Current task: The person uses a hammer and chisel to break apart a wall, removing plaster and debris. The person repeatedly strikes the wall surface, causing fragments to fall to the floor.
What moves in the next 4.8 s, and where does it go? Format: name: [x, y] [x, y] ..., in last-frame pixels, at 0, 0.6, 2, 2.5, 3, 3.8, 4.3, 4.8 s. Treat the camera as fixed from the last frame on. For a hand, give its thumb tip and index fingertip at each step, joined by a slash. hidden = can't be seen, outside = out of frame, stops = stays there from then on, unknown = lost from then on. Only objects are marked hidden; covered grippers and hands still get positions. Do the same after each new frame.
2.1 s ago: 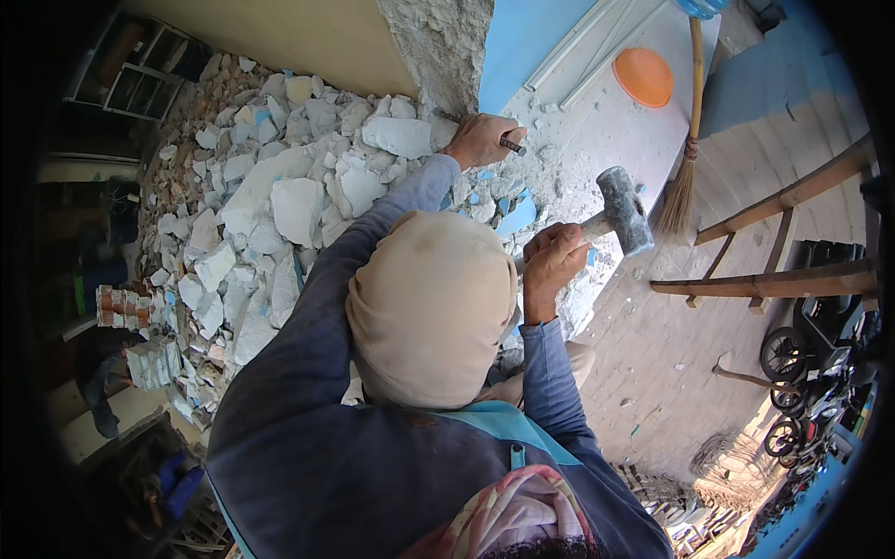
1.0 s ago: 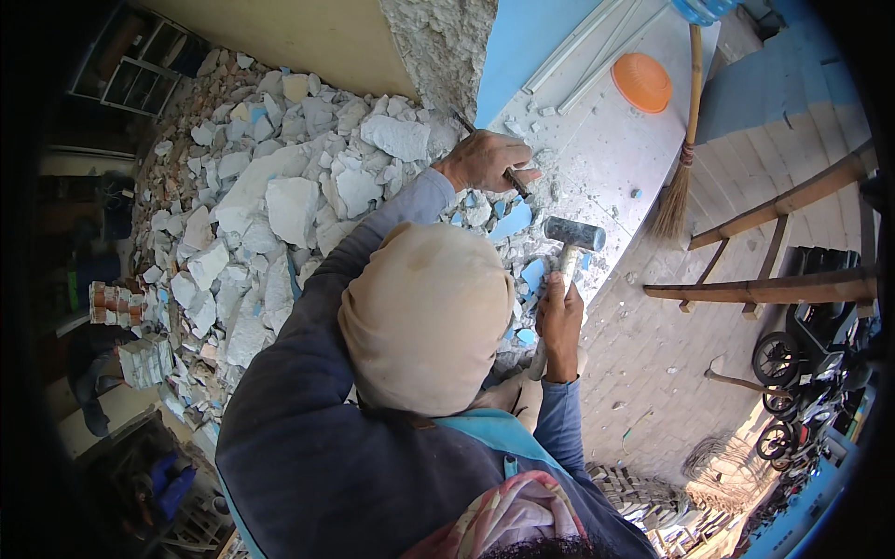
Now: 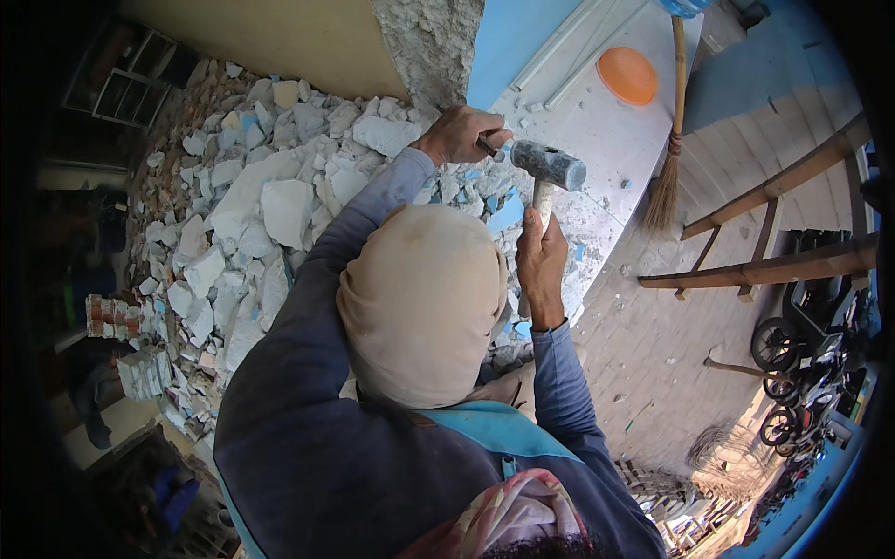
small sledgehammer with white handle: [544, 193] [602, 216] [544, 204] [552, 200] [582, 247] [572, 244] [531, 214] [527, 230]
dark steel chisel: [480, 140] [479, 134] [479, 150] [483, 142] [495, 141] [484, 151] [482, 153] [440, 140]
left hand: [512, 135]/[490, 133] [512, 129]/[488, 129] [505, 141]/[486, 143] [509, 133]/[492, 136] [522, 146]/[509, 142] [508, 153]/[490, 149] [505, 159]/[486, 155] [473, 154]/[465, 149]
right hand: [529, 209]/[526, 226] [575, 232]/[556, 236] [532, 217]/[523, 236] [540, 213]/[529, 230] [572, 251]/[559, 277] [543, 240]/[526, 258] [516, 223]/[512, 246] [514, 237]/[505, 258]

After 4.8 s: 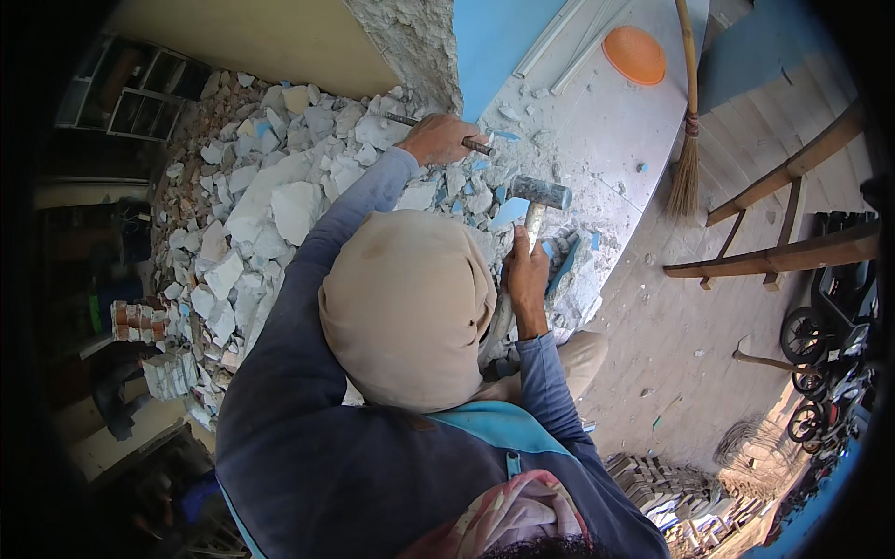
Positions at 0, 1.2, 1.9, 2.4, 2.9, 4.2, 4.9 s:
small sledgehammer with white handle: [534, 219] [636, 298] [683, 280] [658, 269] [589, 239] [638, 198] [782, 278]
dark steel chisel: [441, 133] [531, 162] [532, 160] [531, 164] [479, 163] [496, 134] [499, 134]
left hand: [475, 145]/[468, 139] [556, 176]/[554, 170] [567, 170]/[558, 166] [564, 173]/[553, 169] [505, 169]/[498, 165] [530, 126]/[516, 130] [536, 123]/[518, 131]
right hand: [520, 227]/[514, 249] [633, 301]/[610, 316] [691, 273]/[667, 275] [661, 267]/[639, 275] [587, 241]/[569, 262] [628, 222]/[604, 247] [764, 270]/[712, 263]

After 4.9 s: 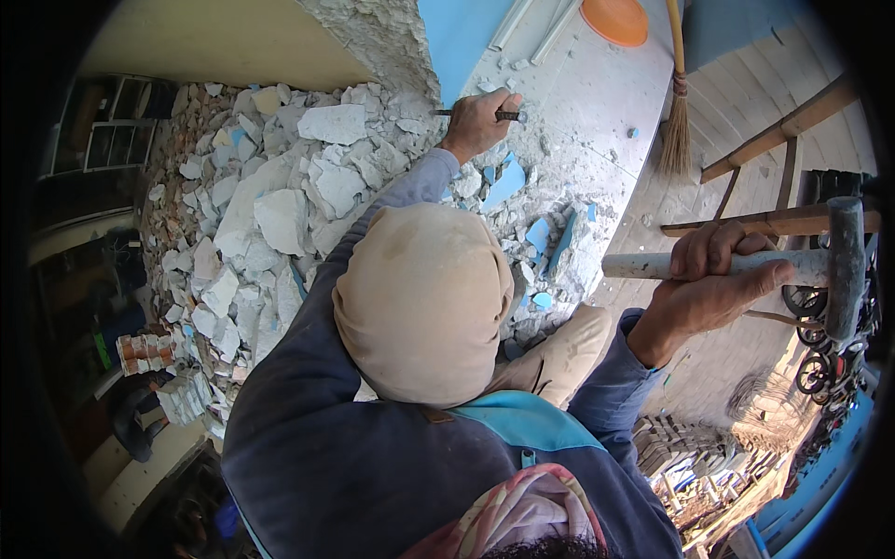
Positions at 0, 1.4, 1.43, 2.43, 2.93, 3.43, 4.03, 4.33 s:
small sledgehammer with white handle: [792, 267] [573, 171] [586, 172] [562, 180] [597, 216] [602, 261] [535, 222] [595, 257]
dark steel chisel: [481, 115] [482, 120] [482, 121] [480, 113] [473, 145] [473, 138] [465, 143] [454, 141]
left hand: [520, 99]/[501, 109] [521, 106]/[505, 114] [521, 106]/[505, 114] [517, 115]/[515, 108] [500, 143]/[497, 136] [516, 149]/[494, 147] [495, 151]/[476, 151] [484, 144]/[468, 145]
right hand: [773, 260]/[719, 248] [569, 180]/[565, 211] [587, 186]/[578, 218] [543, 191]/[563, 197] [592, 234]/[584, 261] [597, 271]/[586, 298] [525, 230]/[525, 240] [555, 270]/[550, 262]

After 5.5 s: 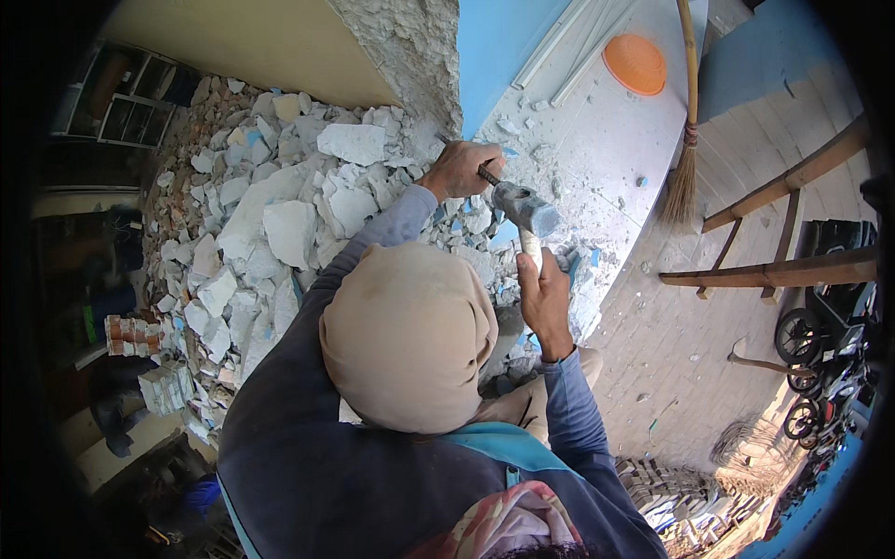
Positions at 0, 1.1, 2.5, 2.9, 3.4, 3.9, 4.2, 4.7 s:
small sledgehammer with white handle: [530, 240] [607, 256] [561, 244] [551, 229] [543, 251] [571, 268] [579, 298] [538, 231]
left hand: [505, 158]/[489, 159] [505, 158]/[490, 162] [507, 156]/[495, 157] [512, 180]/[509, 157] [515, 212]/[519, 166] [501, 181]/[494, 176] [508, 142]/[497, 150] [512, 145]/[500, 149]
right hand: [520, 253]/[525, 254] [585, 280]/[560, 279] [527, 254]/[541, 253] [533, 253]/[552, 273] [534, 263]/[547, 277] [566, 287]/[555, 311] [575, 305]/[566, 332] [537, 244]/[572, 246]

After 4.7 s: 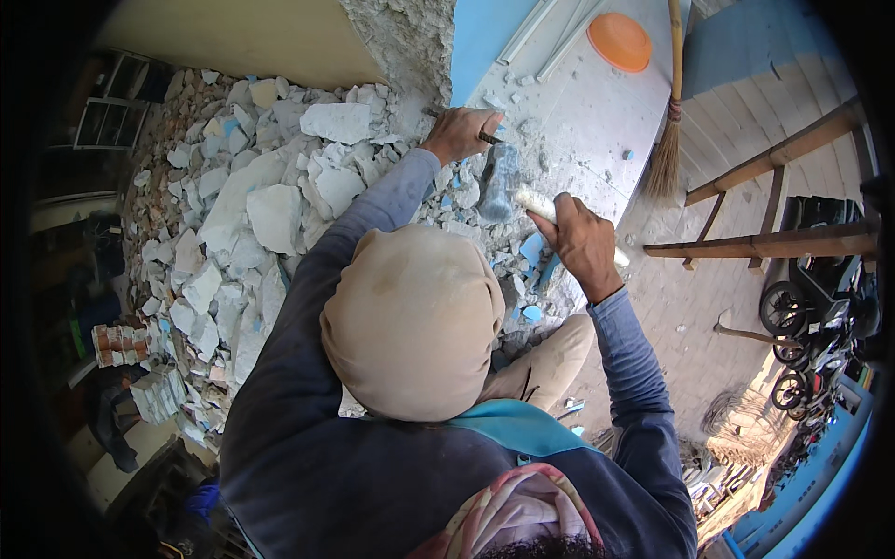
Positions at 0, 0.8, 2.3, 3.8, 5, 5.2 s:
small sledgehammer with white handle: [533, 203] [563, 173] [584, 219] [530, 217] [576, 239] [586, 251]
dark steel chisel: [470, 131] [483, 138] [478, 146] [473, 146] [466, 143] [434, 183]
left hand: [501, 119]/[489, 123] [500, 141]/[497, 135] [507, 156]/[490, 156] [495, 159]/[486, 155] [488, 158]/[474, 153] [469, 185]/[447, 182]
right hand: [533, 216]/[567, 216] [559, 195]/[579, 207] [581, 221]/[560, 236] [545, 230]/[519, 244] [578, 237]/[555, 249] [583, 245]/[565, 259]

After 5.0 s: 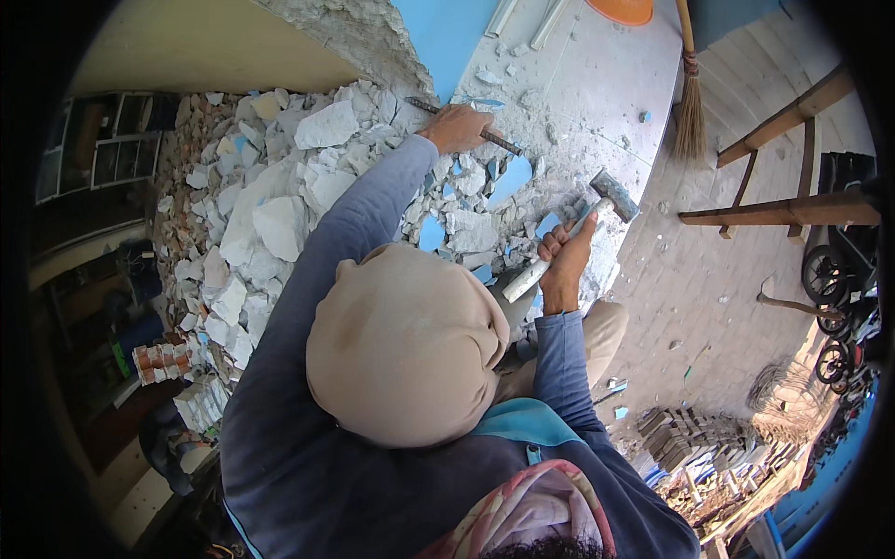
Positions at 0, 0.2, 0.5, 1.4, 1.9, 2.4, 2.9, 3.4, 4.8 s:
small sledgehammer with white handle: [593, 217] [605, 228] [609, 209] [538, 79] [598, 110] [549, 155] [607, 190] [553, 152] [740, 215]
dark steel chisel: [464, 126] [432, 173] [453, 132] [438, 73] [435, 76] [457, 164] [461, 119] stops
left hand: [490, 138]/[474, 135] [469, 170]/[445, 170] [489, 121]/[458, 127] [448, 45]/[447, 62] [448, 47]/[446, 68] [495, 148]/[473, 157] [505, 115]/[484, 119] [500, 97]/[479, 107] [502, 103]/[478, 114]
right hand: [595, 213]/[571, 230] [601, 222]/[583, 240] [603, 212]/[587, 236] [497, 139]/[523, 147] [526, 141]/[537, 161] [547, 181]/[551, 218] [607, 205]/[589, 240] [557, 171]/[549, 205] [722, 199]/[660, 190]

